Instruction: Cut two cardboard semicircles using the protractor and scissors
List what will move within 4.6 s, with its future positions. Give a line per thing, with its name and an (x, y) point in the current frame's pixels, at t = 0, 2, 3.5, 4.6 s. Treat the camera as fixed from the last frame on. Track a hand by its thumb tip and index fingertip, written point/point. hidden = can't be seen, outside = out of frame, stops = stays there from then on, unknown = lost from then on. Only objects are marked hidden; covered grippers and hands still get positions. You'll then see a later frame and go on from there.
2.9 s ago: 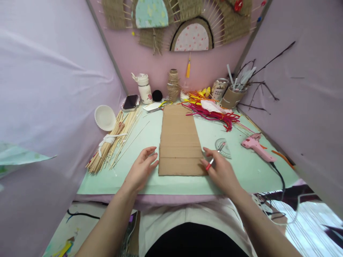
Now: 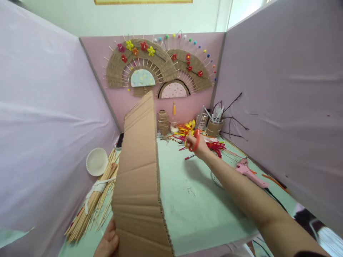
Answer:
large cardboard sheet: (139, 178) (168, 154) (187, 162) (184, 171)
red and yellow scissors: (195, 141) (195, 234) (198, 223) (191, 218)
left hand: (124, 234)/(119, 205) (149, 180)/(150, 174) (161, 183)/(163, 174) (168, 188)/(169, 177)
right hand: (184, 133)/(184, 139) outside/(188, 254) (192, 226)/(201, 242) (186, 218)/(196, 241)

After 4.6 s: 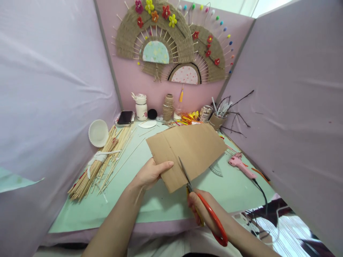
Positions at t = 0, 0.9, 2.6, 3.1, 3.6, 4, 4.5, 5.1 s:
large cardboard sheet: (188, 152) (186, 152) (186, 142) (189, 145) (189, 150) (194, 149) (157, 109) (146, 130)
red and yellow scissors: (191, 190) (190, 186) hidden (189, 170) (199, 177) (223, 199) (233, 184) (204, 168)
left hand: (174, 162)/(173, 155) (173, 164)/(173, 156) (171, 144)/(164, 141) (172, 145)/(168, 140) (155, 138)/(164, 146) (171, 154)/(171, 156) (179, 132)/(175, 131) (185, 141)/(178, 138)

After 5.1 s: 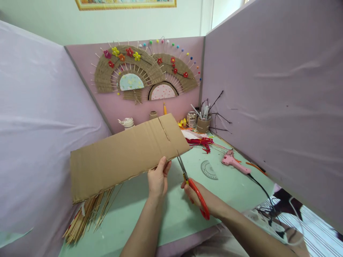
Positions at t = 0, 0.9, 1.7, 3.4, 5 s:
large cardboard sheet: (128, 156) (136, 154) (139, 157) (106, 157) (118, 198)
red and yellow scissors: (187, 179) (186, 178) (187, 178) (204, 191) (201, 166)
left hand: (166, 157)/(161, 154) (166, 159)/(162, 158) (168, 160)/(164, 159) (155, 167)/(150, 163) (92, 209)/(84, 210)
right hand: (183, 183)/(184, 193) (179, 176)/(186, 190) (180, 173)/(186, 188) (205, 183)/(208, 207) (187, 171)/(194, 172)

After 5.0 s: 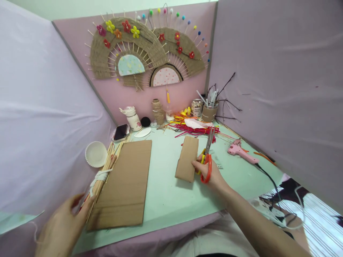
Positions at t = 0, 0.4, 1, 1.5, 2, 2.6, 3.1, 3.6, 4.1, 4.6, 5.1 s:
red and yellow scissors: (206, 155) (198, 157) (211, 152) (195, 167) (185, 181) (186, 180) (189, 182) (188, 184) (187, 181) (188, 180) (191, 182)
small cardboard strip: (187, 159) (182, 150) (175, 157) (155, 155) (164, 158) (166, 161) (167, 161) (166, 161) (170, 161) (172, 160) (173, 162)
left hand: (99, 194)/(91, 195) (173, 167)/(171, 160) (158, 160)/(164, 158) (151, 160)/(153, 157) (161, 163)/(161, 158) (164, 165)/(166, 161) (163, 165)/(165, 161) (168, 159)/(159, 155) (171, 160)/(164, 155) (172, 159)/(165, 156) (173, 160)/(167, 156)
right hand: (192, 160)/(199, 161) (180, 162)/(188, 163) (194, 152)/(203, 156) (188, 175)/(190, 180) (182, 194)/(179, 191) (182, 189)/(186, 196) (183, 184)/(190, 198) (185, 187)/(190, 199) (189, 189)/(186, 196) (190, 186)/(190, 198) (187, 187)/(194, 200)

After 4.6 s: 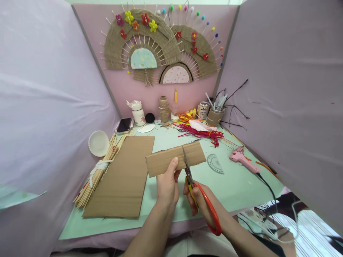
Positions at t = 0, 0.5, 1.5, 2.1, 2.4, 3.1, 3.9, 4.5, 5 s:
red and yellow scissors: (191, 180) (193, 182) (193, 179) (195, 181) (194, 181) (192, 178) (191, 175) (193, 176) (198, 180)
left hand: (176, 157)/(169, 153) (177, 158)/(171, 154) (179, 156)/(172, 151) (178, 158)/(173, 154) (177, 155)/(172, 152) (178, 153)/(173, 152) (178, 150)/(172, 147) (180, 153)/(175, 150) (183, 156)/(177, 152)
right hand: (193, 185)/(190, 198) (189, 186)/(194, 200) (195, 182)/(190, 196) (191, 184)/(200, 199) (192, 186)/(197, 198) (198, 183)/(188, 193) (195, 176)/(184, 188) (190, 180)/(191, 194) (191, 181)/(202, 198)

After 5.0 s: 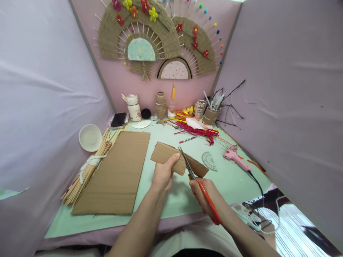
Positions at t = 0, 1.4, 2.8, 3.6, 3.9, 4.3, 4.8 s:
red and yellow scissors: (193, 177) (196, 179) (201, 180) (204, 183) (203, 181) (205, 183) (208, 183)
small cardboard strip: (171, 158) (174, 161) (180, 167) (182, 168) (184, 171) stops
left hand: (179, 153)/(174, 149) (185, 159)/(182, 152) (188, 161)/(186, 156) (189, 163)/(188, 159) (191, 166)/(190, 162) (192, 167)/(191, 163) (190, 163)/(190, 162)
right hand: (186, 178)/(197, 195) (193, 185)/(204, 201) (200, 184)/(207, 197) (202, 189)/(209, 199) (201, 193)/(208, 201) (204, 193)/(217, 200) (204, 194)/(217, 200)

